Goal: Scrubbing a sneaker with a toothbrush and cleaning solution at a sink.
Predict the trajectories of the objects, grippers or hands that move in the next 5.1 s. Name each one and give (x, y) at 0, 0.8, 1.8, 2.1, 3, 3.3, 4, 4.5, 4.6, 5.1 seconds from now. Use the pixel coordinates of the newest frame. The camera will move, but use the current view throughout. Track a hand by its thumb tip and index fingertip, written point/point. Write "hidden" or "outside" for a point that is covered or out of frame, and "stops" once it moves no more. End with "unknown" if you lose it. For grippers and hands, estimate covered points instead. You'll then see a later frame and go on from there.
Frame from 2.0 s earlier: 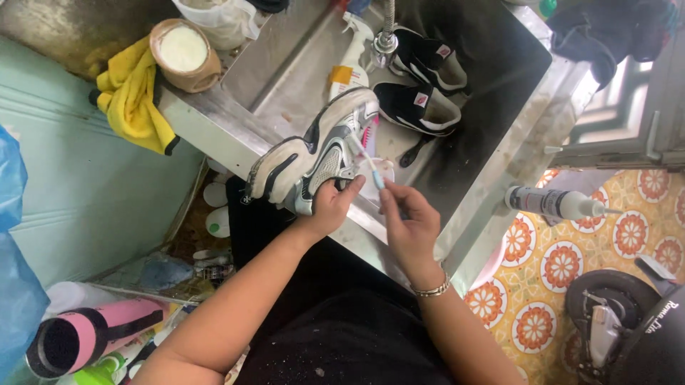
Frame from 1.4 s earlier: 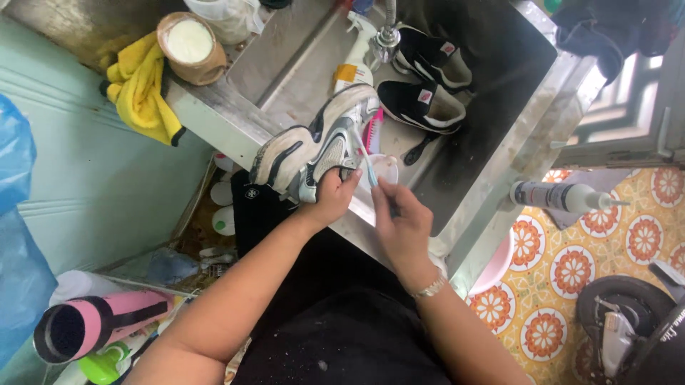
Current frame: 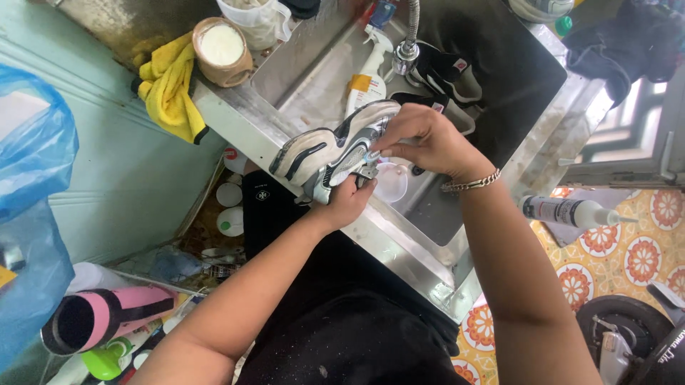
white and grey sneaker: (335, 152) (333, 148) (342, 150) (330, 153) (335, 147) (335, 146) (331, 151) (334, 147) (325, 141) (313, 130)
blue and white toothbrush: (369, 156) (374, 146) outside (351, 29) (397, 138) (380, 147) (369, 154) (300, 4) outside outside
left hand: (376, 181)/(376, 165) (373, 180)/(374, 167) (375, 177)/(373, 164) (374, 174)/(371, 170) (374, 177)/(373, 169) (372, 180)/(372, 172) (370, 183)/(374, 168) (365, 190)/(369, 159) (333, 178)/(344, 157) (255, 137)/(321, 116)
right hand: (389, 154)/(380, 142) (398, 142)/(391, 130) (353, 3)/outside outside (403, 143)/(404, 130) (385, 156)/(385, 141) (380, 154)/(380, 142) (324, 13)/(327, 3) outside outside

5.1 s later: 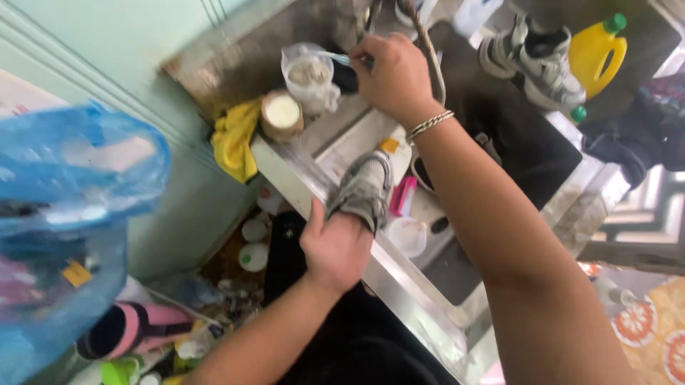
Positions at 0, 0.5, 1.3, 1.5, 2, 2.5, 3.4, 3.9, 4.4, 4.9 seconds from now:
white and grey sneaker: (362, 192) (359, 183) (365, 185) (365, 183) (352, 217) (363, 231) stops
blue and white toothbrush: (340, 58) (389, 211) (399, 242) (420, 232) (330, 77) (357, 66) (382, 236) (401, 228) (373, 243) (413, 222)
left hand: (311, 194)/(370, 181) (307, 187)/(369, 170) (305, 192)/(373, 174) (325, 196)/(370, 183) (370, 265)/(358, 217) (357, 230)/(353, 233) (345, 213)/(354, 227) (346, 218)/(350, 230) (348, 220)/(357, 228) (354, 222)/(360, 229)
right hand: (357, 65)/(356, 60) (404, 225)/(407, 213) (409, 257)/(411, 249) (425, 242)/(428, 234) (342, 83)/(339, 82) (374, 81)/(375, 75) (398, 236)/(404, 232) (414, 229)/(418, 226) (394, 242)/(397, 236) (420, 228)/(425, 224)

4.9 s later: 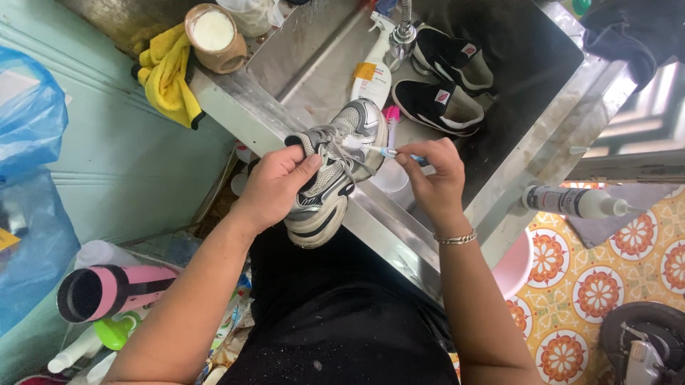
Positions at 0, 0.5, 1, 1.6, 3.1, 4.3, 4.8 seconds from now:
white and grey sneaker: (334, 169) (334, 168) (335, 167) (348, 165) (355, 172) (356, 173) (356, 167)
blue and white toothbrush: (386, 153) (387, 157) (378, 165) (399, 163) (393, 161) (390, 172) (359, 54)
left hand: (318, 158)/(328, 167) (316, 158)/(329, 164) (317, 160)/(326, 169) (349, 203)/(329, 212) (358, 209)/(338, 220) (360, 208)/(341, 219) (362, 208)/(349, 212)
right hand: (395, 159)/(400, 153) (397, 163)/(401, 157) (392, 167)/(396, 161) (417, 170)/(423, 166) (413, 172)/(416, 167) (416, 180)/(416, 176) (375, 63)/(379, 55)

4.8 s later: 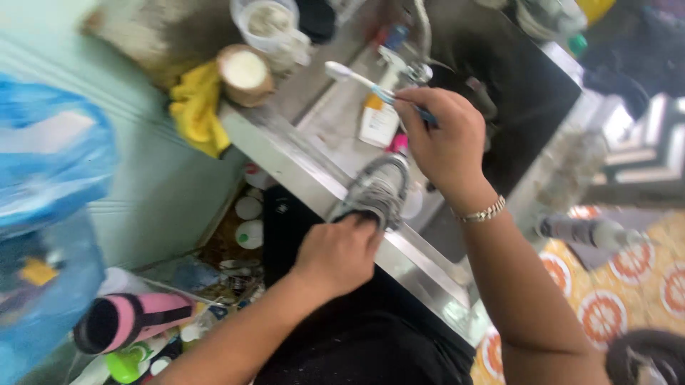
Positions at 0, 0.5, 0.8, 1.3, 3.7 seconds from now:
white and grey sneaker: (374, 196) (372, 196) (370, 194) (363, 191) (428, 126)
blue and white toothbrush: (379, 92) (293, 20) (291, 32) (346, 47) (447, 159)
left hand: (380, 237)/(367, 240) (377, 236)/(367, 235) (375, 236)/(366, 234) (371, 234)/(362, 233) (392, 219)/(414, 191)
right hand: (398, 104)/(402, 97) (289, 22)/(297, 23) (292, 35)/(302, 39) (363, 67)/(366, 63) outside

